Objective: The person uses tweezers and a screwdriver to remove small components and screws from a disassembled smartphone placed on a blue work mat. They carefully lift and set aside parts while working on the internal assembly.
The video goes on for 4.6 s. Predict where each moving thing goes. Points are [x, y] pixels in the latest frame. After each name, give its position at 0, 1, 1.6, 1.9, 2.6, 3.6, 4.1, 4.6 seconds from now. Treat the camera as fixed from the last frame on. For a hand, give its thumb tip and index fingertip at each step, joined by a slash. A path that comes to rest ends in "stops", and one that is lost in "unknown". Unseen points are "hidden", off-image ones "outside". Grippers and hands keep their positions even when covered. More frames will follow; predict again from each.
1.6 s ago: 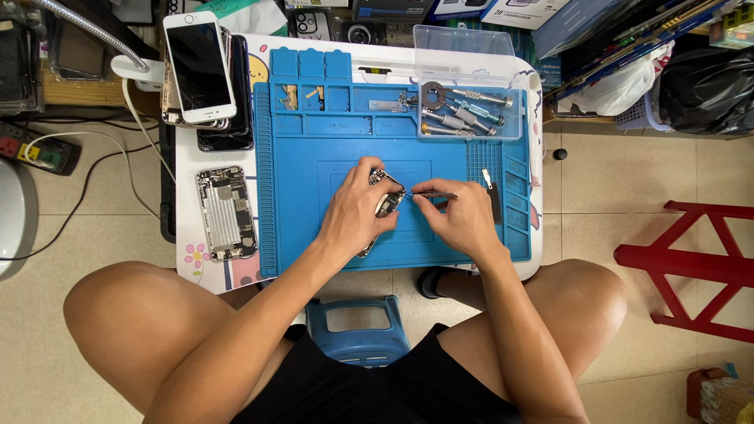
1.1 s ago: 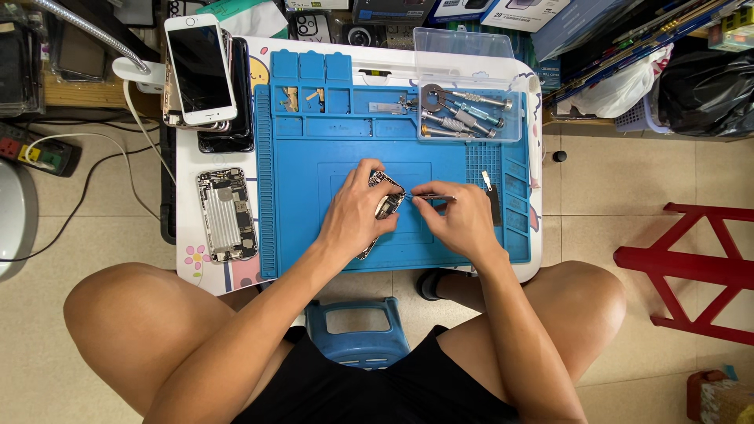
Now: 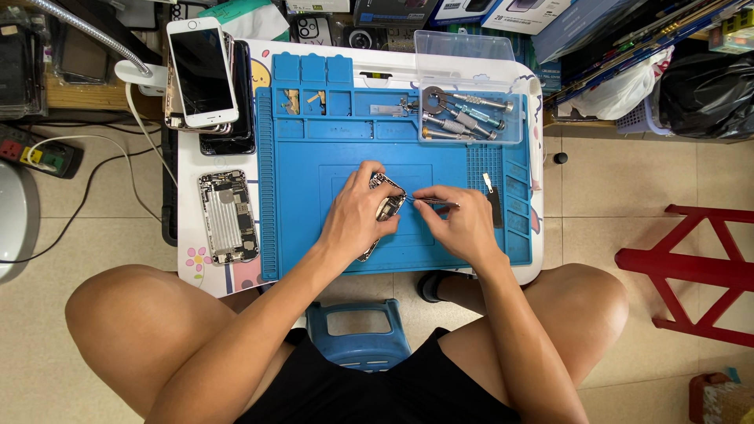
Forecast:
opened smartphone chassis with gold interior: [376, 216] [377, 216] [376, 216] [376, 217] [376, 216] [404, 219] [407, 227] [406, 229]
metal tweezers: [434, 201] [436, 200] [433, 201] [433, 203] [435, 200] [446, 192] [431, 200] [425, 204]
left hand: [393, 219]/[396, 197] [393, 218]/[395, 196] [392, 219]/[396, 194] [392, 219]/[395, 194] [392, 219]/[396, 195] [389, 206]/[383, 181] [382, 203]/[383, 192] [381, 204]/[383, 194]
right hand: [420, 202]/[415, 197] [420, 200]/[414, 195] [419, 202]/[414, 196] [419, 203]/[414, 197] [419, 201]/[414, 196] [423, 190]/[418, 186] [411, 199]/[402, 194] [407, 202]/[398, 200]

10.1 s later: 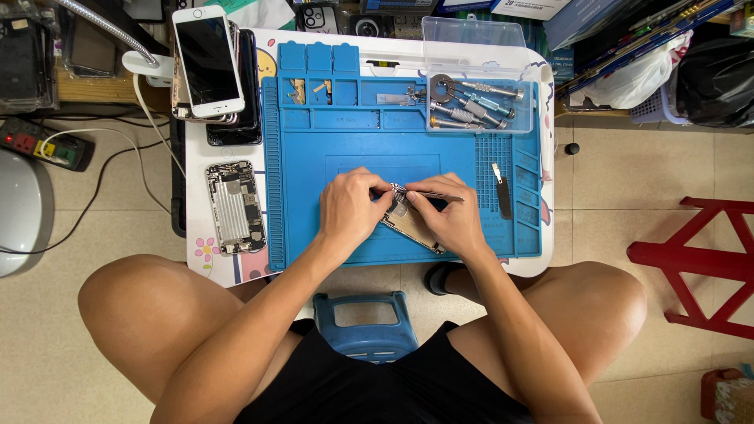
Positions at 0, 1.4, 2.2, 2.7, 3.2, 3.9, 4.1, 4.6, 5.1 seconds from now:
opened smartphone chassis with gold interior: [410, 219] [411, 219] [418, 217] [417, 219] [397, 216] [388, 218] stops
metal tweezers: [432, 194] [422, 193] [437, 189] [451, 214] [433, 232] [442, 173] [436, 176] [427, 176] [429, 176]
left hand: [388, 190]/[389, 189] [386, 194]/[386, 192] [403, 207]/[390, 199] [420, 247]/[390, 193] [388, 237]/[392, 180] [392, 220]/[391, 185] stops
right hand: [408, 192]/[405, 188] [409, 191]/[399, 190] [417, 186]/[410, 183] [439, 203]/[440, 205] [422, 220]/[425, 221] [423, 174]/[417, 166] [419, 180]/[416, 173] stops

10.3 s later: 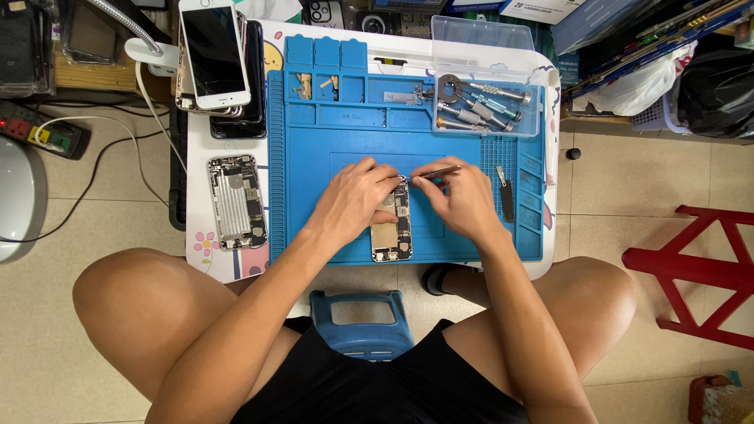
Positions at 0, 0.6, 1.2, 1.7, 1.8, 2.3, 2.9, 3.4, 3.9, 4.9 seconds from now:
gray precision screwdriver: [484, 113] [484, 113] [484, 113] [484, 113] [484, 113] [487, 114] [480, 135] [424, 169] [420, 170] [412, 170]
left hand: [399, 221]/[395, 187] [398, 221]/[395, 187] [398, 187]/[398, 183] [399, 179]/[397, 183] stops
right hand: [417, 178]/[412, 176] [418, 174]/[415, 171] [454, 176]/[443, 167] [501, 128]/[504, 126] [500, 130]/[502, 125] [498, 121]/[501, 119] [486, 124]/[487, 129] [426, 161]/[428, 161] [423, 164]/[425, 163] [417, 161]/[416, 158]

